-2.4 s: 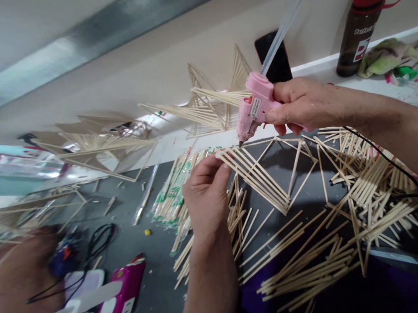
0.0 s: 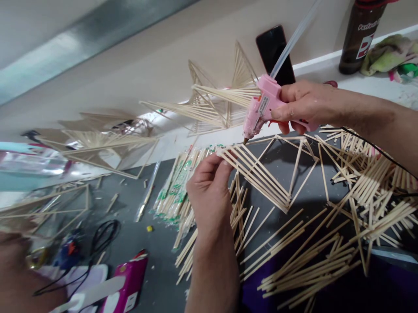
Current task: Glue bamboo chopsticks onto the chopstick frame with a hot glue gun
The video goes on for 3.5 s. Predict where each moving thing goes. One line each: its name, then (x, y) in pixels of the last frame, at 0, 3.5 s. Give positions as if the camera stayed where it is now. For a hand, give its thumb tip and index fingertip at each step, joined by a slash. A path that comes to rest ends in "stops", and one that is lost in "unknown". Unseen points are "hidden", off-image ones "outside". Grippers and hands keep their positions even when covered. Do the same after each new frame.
left hand: (232, 157)/(231, 153) (245, 152)/(239, 142)
right hand: (266, 118)/(278, 126) (265, 132)/(259, 132)

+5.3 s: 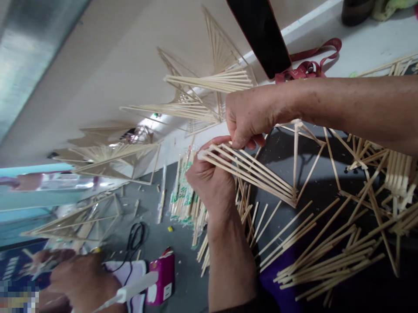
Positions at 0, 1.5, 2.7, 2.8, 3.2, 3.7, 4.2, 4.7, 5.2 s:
chopstick frame with a fan of sticks: (268, 167) (270, 168) (267, 167) (266, 167) (267, 164) (275, 162) (278, 163) stops
left hand: (232, 147)/(232, 140) (229, 147)/(228, 142) (231, 146)/(226, 138) (232, 146)/(227, 139) (234, 144)/(225, 136) (235, 138)/(227, 130) (239, 135)/(235, 125) (235, 137)/(234, 123) (236, 141)/(236, 127)
right hand: (240, 145)/(248, 150) (240, 146)/(248, 151) (242, 136)/(240, 144) (240, 136)/(239, 145) (244, 127)/(247, 134) (330, 192)/(331, 197) (307, 198)/(303, 197) (300, 193)/(306, 201) (310, 185)/(314, 192)

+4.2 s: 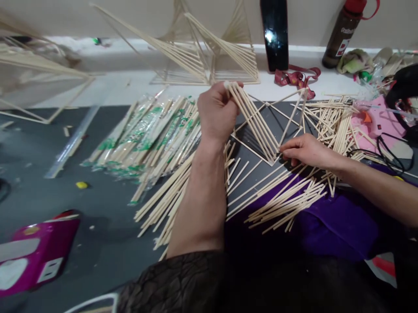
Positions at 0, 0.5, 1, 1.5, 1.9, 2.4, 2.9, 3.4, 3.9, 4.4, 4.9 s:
left hand: (240, 95)/(240, 86) (240, 93)/(243, 83) (239, 97)/(244, 86) (240, 97)/(243, 86) (240, 96)/(244, 85) (239, 96)/(244, 85) (241, 93)/(243, 86) (241, 97)/(242, 86) (235, 108)/(237, 108) (240, 106)/(243, 95) (234, 104)/(232, 89)
right hand: (283, 154)/(278, 158) (278, 150)/(280, 159) (285, 147)/(285, 157) (279, 147)/(283, 154) (283, 147)/(286, 153) (307, 154)/(308, 157) (311, 143)/(313, 142) (294, 146)/(290, 144) (283, 136)/(284, 145) (280, 135)/(283, 145) (286, 155)/(285, 163)

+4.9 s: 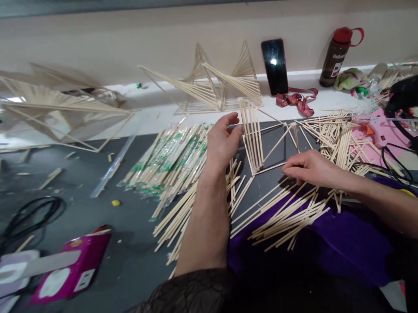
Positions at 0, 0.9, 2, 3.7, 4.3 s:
pile of unwrapped bamboo chopsticks: (182, 213) (203, 203) (196, 203) (191, 208) (185, 211)
left hand: (240, 126)/(238, 113) (241, 197)/(240, 195) (191, 213)/(199, 207) (182, 190)/(181, 194) (192, 191)/(185, 193)
right hand: (287, 171)/(286, 179) (304, 168)/(305, 175) (270, 212)/(272, 215) (217, 194)/(217, 195) (206, 188)/(204, 191)

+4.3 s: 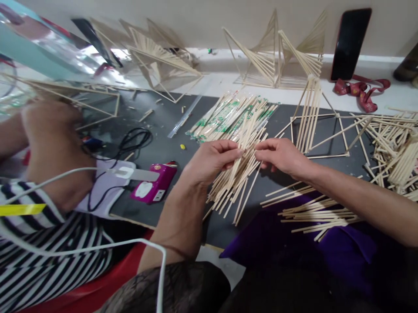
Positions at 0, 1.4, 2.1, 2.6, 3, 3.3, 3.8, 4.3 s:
single bamboo chopstick: hidden (246, 171) (236, 139) (230, 139) (246, 151) (247, 152) hidden hidden
small bunch of bamboo chopsticks: hidden (252, 184) (266, 194) (259, 192) (260, 193) (258, 190) (266, 192) (266, 195)
left hand: (246, 154)/(239, 154) (252, 172)/(245, 174) (246, 141)/(245, 142) (235, 138)/(240, 137) (247, 140)/(249, 141) (249, 142)/(252, 142) (235, 154)/(234, 145) (242, 201)/(235, 206)
right hand: (256, 156)/(253, 158) (263, 138)/(268, 144) (283, 158)/(288, 165) (280, 161)/(280, 165) (278, 162)/(279, 167) (281, 158)/(277, 161) (280, 161)/(280, 166) (280, 162)/(280, 167)

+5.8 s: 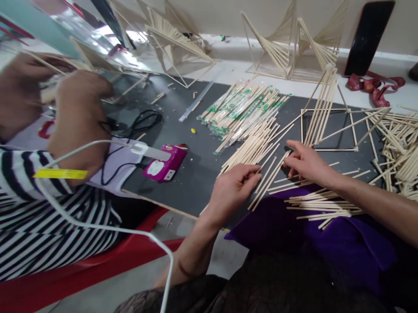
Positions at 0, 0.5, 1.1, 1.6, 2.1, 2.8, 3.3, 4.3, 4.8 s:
pile of unwrapped bamboo chopsticks: (251, 150) (263, 160) (260, 159) (258, 159) (262, 165) (259, 159) (248, 147) (270, 139) (270, 139)
single bamboo chopstick: hidden hidden hidden hidden hidden (265, 113) (266, 107) (322, 108) (360, 143)
left hand: (258, 173)/(258, 169) (257, 170)/(254, 162) (236, 157)/(236, 152) (234, 146)/(230, 138) (272, 124)/(272, 127) (269, 100)/(270, 100) (265, 96)/(265, 94) (339, 130)/(328, 128) (368, 147)/(360, 153)
right hand: (285, 162)/(283, 145) (285, 170)/(282, 173) (283, 172)/(282, 181) (284, 172)/(283, 182) (284, 177)/(286, 185) (278, 179)/(275, 181) (258, 155)/(257, 158) (316, 150)/(317, 167) (387, 112)/(379, 120)

